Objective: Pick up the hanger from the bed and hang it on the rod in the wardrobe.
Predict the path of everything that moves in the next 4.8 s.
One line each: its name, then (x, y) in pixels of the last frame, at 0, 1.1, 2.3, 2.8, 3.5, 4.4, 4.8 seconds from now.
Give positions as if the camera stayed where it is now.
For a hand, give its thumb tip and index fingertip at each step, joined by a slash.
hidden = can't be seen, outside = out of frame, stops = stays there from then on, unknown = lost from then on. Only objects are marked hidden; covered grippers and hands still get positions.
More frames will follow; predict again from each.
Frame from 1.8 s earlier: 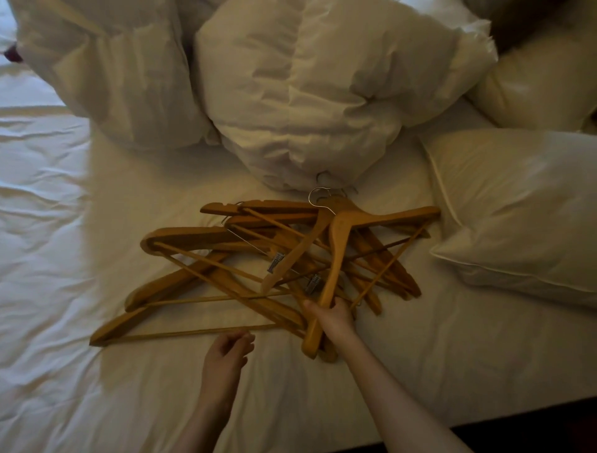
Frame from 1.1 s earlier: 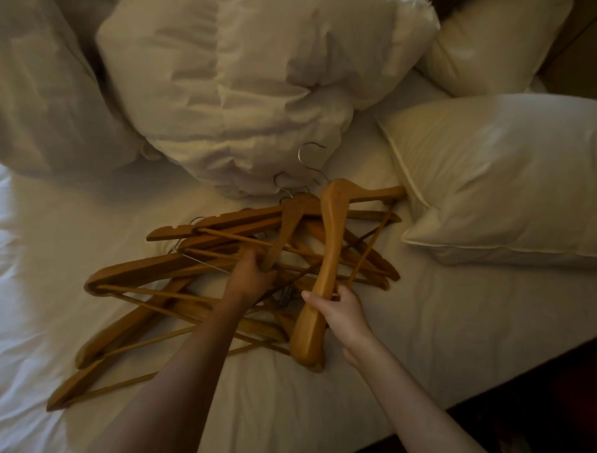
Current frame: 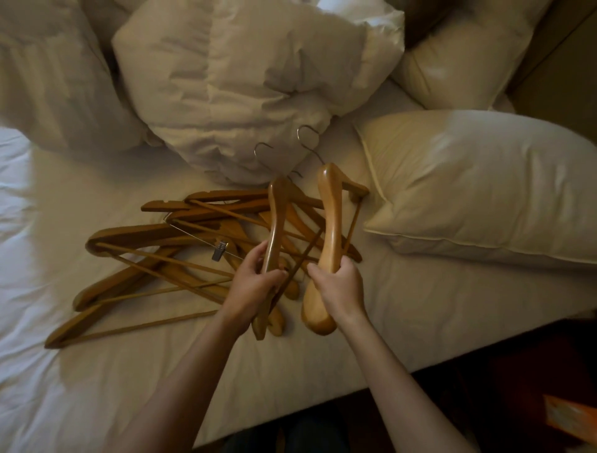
wide-shouldered wooden hanger: (333, 210) outside hidden hidden hidden hidden hidden
slim dark wooden hanger: (278, 224) (410, 417) hidden hidden hidden hidden hidden
left hand: (288, 272)/(278, 237) outside/(379, 424) outside unknown
right hand: (309, 262)/(318, 257) outside unknown

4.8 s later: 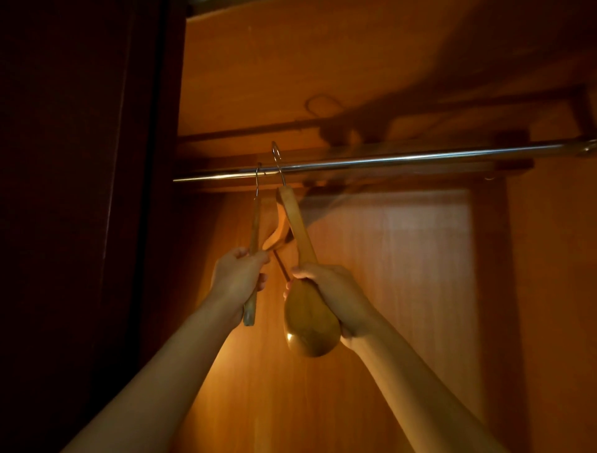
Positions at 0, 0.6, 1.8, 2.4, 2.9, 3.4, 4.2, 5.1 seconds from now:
wide-shouldered wooden hanger: (297, 234) (289, 245) hidden hidden hidden hidden hidden hidden
left hand: (268, 255)/(265, 251) (270, 268)/(258, 257) outside unknown
right hand: (290, 272)/(286, 278) (283, 275)/(277, 281) outside unknown

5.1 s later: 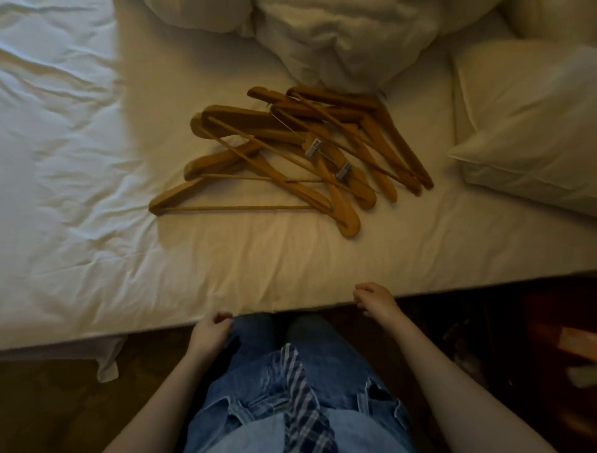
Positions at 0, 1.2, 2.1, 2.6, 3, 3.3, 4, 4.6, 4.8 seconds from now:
wooden hanger with trouser bar: (359, 114) (359, 114) (365, 117) (370, 132) (376, 141) (390, 143) (399, 168) (434, 299) (451, 384)
wooden hanger with trouser bar: (375, 110) (375, 110) (377, 123) (398, 138) (411, 149) (415, 150) (431, 185) (451, 350) (444, 434)
left hand: (230, 321)/(234, 317) (272, 84)/(276, 80) (289, 105)/(294, 99) (323, 138)/(321, 122) (349, 151)/(352, 153) (366, 168)/(368, 163) (379, 227)/(377, 202) (385, 350)/(400, 329) (398, 430)/(412, 422)
right hand: (354, 294)/(353, 293) (330, 94)/(330, 106) (321, 100)/(349, 111) (362, 121)/(385, 127) (373, 153)/(393, 151) (384, 165)/(401, 158) (391, 214)/(410, 210) (414, 388)/(422, 384) outside

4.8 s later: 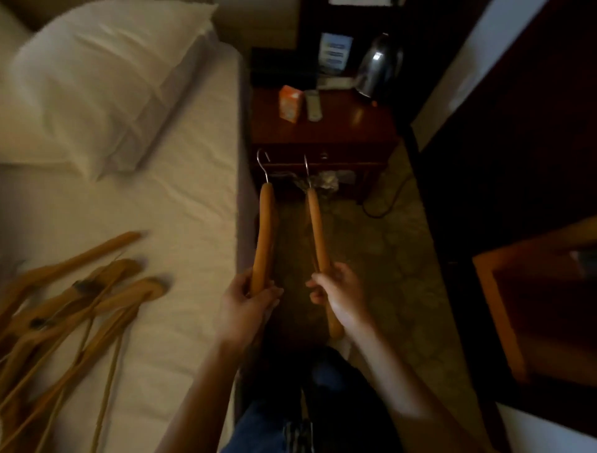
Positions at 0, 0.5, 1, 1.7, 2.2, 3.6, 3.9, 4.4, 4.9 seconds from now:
wooden hanger with trouser bar: (266, 227) (438, 236) (580, 226) outside hidden hidden hidden hidden hidden
wooden hanger with trouser bar: (317, 232) (498, 269) outside outside hidden hidden hidden hidden hidden
left hand: (277, 288)/(272, 274) (424, 280)/(429, 275) (545, 248)/(538, 239) outside unknown
right hand: (310, 275)/(315, 268) (459, 308)/(468, 305) (579, 290)/(577, 289) outside unknown

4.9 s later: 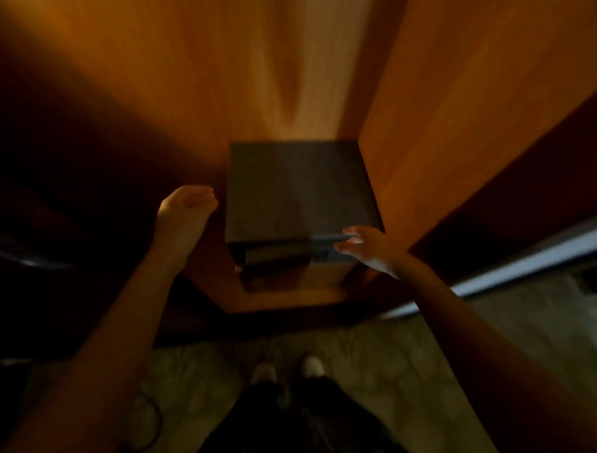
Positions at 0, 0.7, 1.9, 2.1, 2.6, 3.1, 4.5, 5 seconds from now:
left hand: (215, 194)/(211, 185) (265, 394)/(263, 389) outside outside outside unknown
right hand: (333, 244)/(343, 231) outside outside outside outside unknown

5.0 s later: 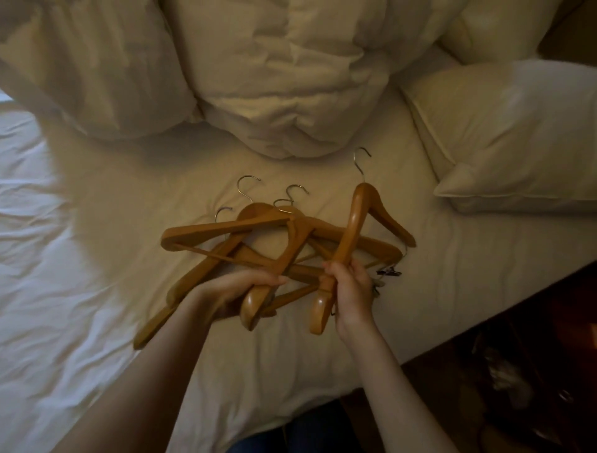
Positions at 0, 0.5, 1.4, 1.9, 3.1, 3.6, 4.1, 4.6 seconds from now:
thick wooden suit hanger: (297, 243) (340, 244) (418, 353) outside hidden hidden hidden hidden
wooden hanger with metal clips: (364, 219) (400, 241) (472, 392) outside hidden hidden hidden hidden
left hand: (293, 284)/(288, 286) (359, 312)/(347, 291) outside/(410, 421) outside unknown
right hand: (326, 267)/(325, 259) (399, 300)/(394, 283) outside outside unknown

